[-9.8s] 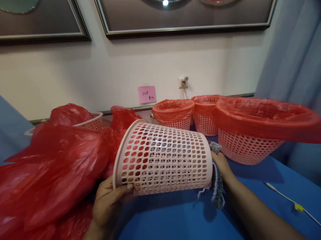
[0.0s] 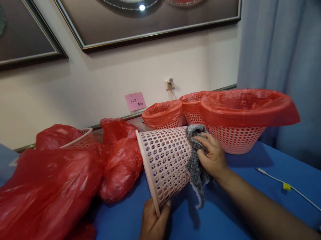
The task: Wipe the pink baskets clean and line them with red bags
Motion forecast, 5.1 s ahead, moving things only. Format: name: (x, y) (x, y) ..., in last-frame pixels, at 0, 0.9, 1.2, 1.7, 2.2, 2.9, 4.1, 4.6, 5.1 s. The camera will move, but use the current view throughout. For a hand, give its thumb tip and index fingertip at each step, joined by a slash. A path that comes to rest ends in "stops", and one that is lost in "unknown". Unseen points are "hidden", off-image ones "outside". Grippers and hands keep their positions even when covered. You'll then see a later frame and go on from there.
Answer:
pink perforated basket: (167, 163) (165, 164) (164, 164) (164, 163) (164, 163) (169, 163) hidden (161, 169) (161, 174)
gray knitted cloth: (197, 159) (184, 176) (197, 158) (199, 155) (188, 167) (199, 158) (179, 176) (181, 181) (192, 172)
right hand: (199, 151)/(190, 140) (192, 165)/(180, 155) (200, 150)/(192, 138) (201, 146)/(195, 135) (195, 157)/(186, 144) (201, 149)/(194, 136) (192, 194)/(177, 184) (196, 207)/(180, 196) (196, 168)/(187, 155)

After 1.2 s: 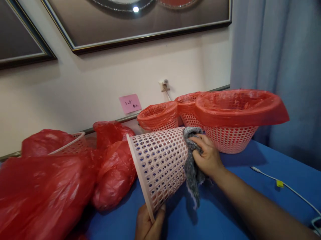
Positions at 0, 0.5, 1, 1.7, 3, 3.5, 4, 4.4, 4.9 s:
pink perforated basket: (160, 167) (160, 167) (160, 167) (165, 166) hidden (157, 172) (157, 178) (161, 170) hidden
gray knitted cloth: (193, 160) (196, 157) (184, 170) (195, 160) (174, 180) (176, 185) (188, 175) (192, 169) (191, 170)
left hand: (164, 201)/(169, 194) (165, 202)/(170, 196) (167, 202)/(173, 191) (176, 208)/(184, 189) unknown
right hand: (196, 151)/(188, 140) (197, 147)/(190, 136) (190, 159)/(182, 146) (197, 150)/(190, 138) (188, 198)/(172, 188) (192, 212)/(175, 202) (192, 170)/(183, 157) (195, 157)/(188, 145) (195, 154)/(189, 144)

